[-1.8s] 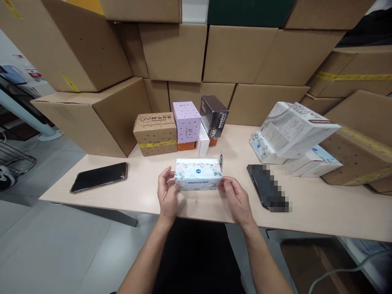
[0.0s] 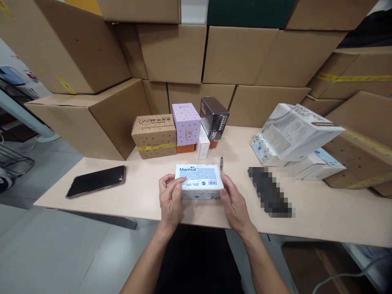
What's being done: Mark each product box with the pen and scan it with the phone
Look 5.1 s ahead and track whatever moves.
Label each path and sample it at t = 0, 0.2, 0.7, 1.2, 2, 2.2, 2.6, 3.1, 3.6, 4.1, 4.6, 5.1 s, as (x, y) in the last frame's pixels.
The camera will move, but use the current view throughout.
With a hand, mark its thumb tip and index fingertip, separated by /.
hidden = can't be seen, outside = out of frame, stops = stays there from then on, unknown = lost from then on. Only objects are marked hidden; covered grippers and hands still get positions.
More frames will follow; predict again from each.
black and silver pen: (222, 165) (222, 165) (222, 165) (222, 165) (231, 165) (248, 160) (245, 162) (224, 158) (221, 162) (221, 163) (218, 163) (246, 160)
left hand: (177, 183)/(185, 179) (178, 182)/(185, 180) (179, 185)/(183, 178) (179, 184)/(185, 180) (187, 195)/(194, 184) (198, 199)/(206, 189) (213, 190)/(211, 180) (216, 190)/(212, 178) (211, 193)/(208, 182) (212, 194)/(209, 183) (212, 194)/(209, 183) (209, 191)/(208, 180)
right hand: (221, 191)/(220, 174) (219, 192)/(214, 177) (217, 192)/(213, 181) (231, 174)/(224, 163) (231, 165)/(229, 163) (238, 156)/(237, 157) (231, 158)/(229, 157) (206, 156)/(203, 159) (204, 163)/(203, 166) (203, 164)/(203, 170) (201, 164)/(202, 171) (231, 154)/(227, 151)

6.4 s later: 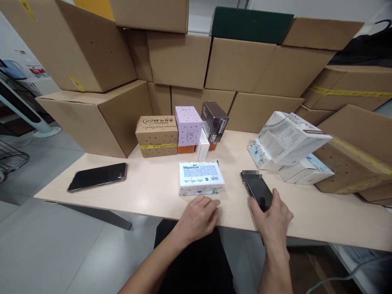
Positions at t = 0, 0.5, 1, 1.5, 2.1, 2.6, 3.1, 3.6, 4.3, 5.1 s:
Manhua floral tissue pack: (201, 178) (201, 178) (201, 178) (201, 178) (201, 178) (201, 178) (201, 178) (200, 178) (228, 163) (225, 141)
rugged black scanner phone: (259, 193) (223, 185) (213, 185) (210, 186) (210, 186) (209, 184) (249, 186) (250, 192) stops
left hand: (215, 211)/(221, 204) (212, 208)/(202, 178) (205, 199)/(197, 176) (204, 199)/(195, 176) (204, 199)/(194, 176) (204, 199)/(194, 176) (196, 201)/(196, 188) (184, 192)/(187, 176) (180, 188)/(174, 174) (183, 189)/(180, 175)
right hand: (252, 197)/(274, 190) (215, 199)/(241, 182) (207, 198)/(231, 181) (206, 199)/(229, 181) (206, 199)/(228, 181) (205, 198)/(228, 180) (240, 194)/(266, 183) (241, 196)/(261, 184) (238, 175)/(245, 155) (249, 139)/(254, 135)

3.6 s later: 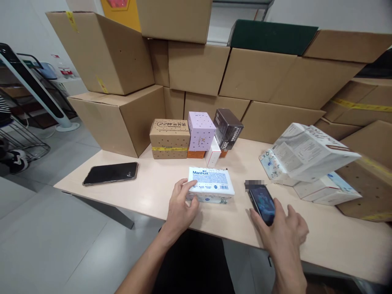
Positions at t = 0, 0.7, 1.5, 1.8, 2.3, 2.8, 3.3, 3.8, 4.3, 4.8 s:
Manhua floral tissue pack: (211, 185) (241, 171) (239, 149) stops
white Su-per Meal box: (312, 151) (312, 151) (312, 151) (312, 153) (283, 156) (199, 172) (201, 184) (202, 189) (204, 182) (205, 177)
left hand: (193, 197)/(196, 181) (188, 192)/(184, 177) (192, 194)/(189, 180) (192, 194)/(190, 180) (185, 189)/(179, 177) (178, 188)/(167, 172) (159, 189)/(170, 178) (175, 186)/(176, 177) (180, 191)/(174, 173) (178, 192)/(174, 179)
right hand: (252, 208)/(274, 197) (251, 185)/(260, 165) (264, 149)/(269, 145) (314, 149)/(363, 138) (295, 182)/(337, 161) (217, 190)/(226, 159) (222, 203)/(227, 176) (225, 206)/(225, 182) (224, 202)/(232, 177) (233, 197)/(235, 181)

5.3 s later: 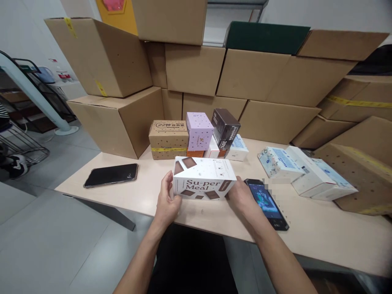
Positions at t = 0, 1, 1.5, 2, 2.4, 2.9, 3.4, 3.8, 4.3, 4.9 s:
black and silver pen: hidden (244, 157) (238, 157) (257, 160) (235, 192) (229, 198) stops
rugged black scanner phone: (266, 204) (266, 204) (266, 204) (266, 204) (266, 204) (266, 204) (262, 204) (269, 204) (237, 207) (230, 199)
left hand: (179, 196)/(172, 172) (180, 196)/(175, 169) (180, 196)/(175, 168) (180, 196)/(176, 170) (179, 197)/(176, 173) (175, 196)/(167, 171) (168, 198)/(158, 186) (224, 223)/(228, 202) (223, 206)/(217, 178) (220, 201)/(213, 175)

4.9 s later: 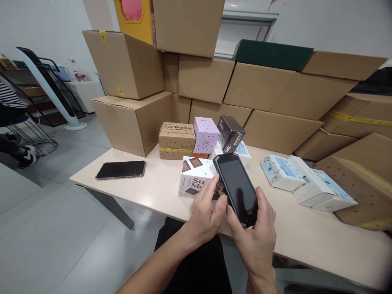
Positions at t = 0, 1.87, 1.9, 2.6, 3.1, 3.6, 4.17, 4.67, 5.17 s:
rugged black scanner phone: (236, 189) (261, 209) stops
white Su-per Meal box: (206, 177) (209, 178) (209, 178) (246, 204) hidden hidden (251, 137) stops
Manhua floral tissue pack: (282, 173) (282, 173) (282, 173) (282, 173) (282, 173) (282, 173) (282, 171) (288, 172) (239, 178)
left hand: (223, 198)/(219, 174) (194, 185)/(186, 159) (194, 186)/(187, 160) (204, 203)/(201, 168) (208, 199)/(210, 187) (208, 199)/(209, 188) (209, 200)/(211, 189) (209, 199)/(211, 190) (192, 184)/(189, 176)
right hand: (228, 206)/(258, 187) (254, 216)/(274, 206) (253, 216)/(274, 206) (257, 226)/(265, 207) unknown

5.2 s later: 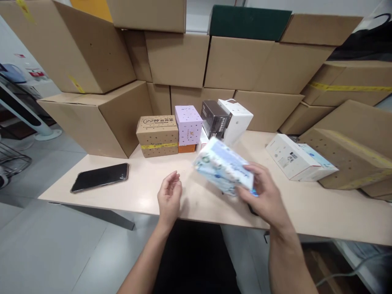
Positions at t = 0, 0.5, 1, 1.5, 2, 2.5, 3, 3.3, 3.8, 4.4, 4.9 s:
black and silver pen: (223, 167) (223, 167) (223, 167) (223, 167) (223, 167) (223, 167) (223, 167) (223, 167) (223, 167) (220, 170) (233, 172)
Manhua floral tissue pack: (225, 167) (194, 175) (195, 166) (196, 171) (198, 169) (198, 172) stops
left hand: (179, 180)/(176, 173) (168, 175)/(171, 168) (177, 178)/(171, 169) (170, 176)/(170, 169) (176, 178)/(173, 168) (179, 188)/(175, 167) (178, 191)/(190, 178) (178, 191)/(190, 179) (178, 191)/(188, 176) stops
right hand: (236, 186)/(242, 168) (214, 178)/(215, 171) (212, 178)/(211, 167) (213, 177)/(213, 170) (218, 177)/(218, 164) (214, 180)/(214, 166) (208, 185)/(207, 173) (207, 183)/(206, 174) (223, 177)/(218, 167) (222, 182)/(216, 173) (235, 176)/(229, 169)

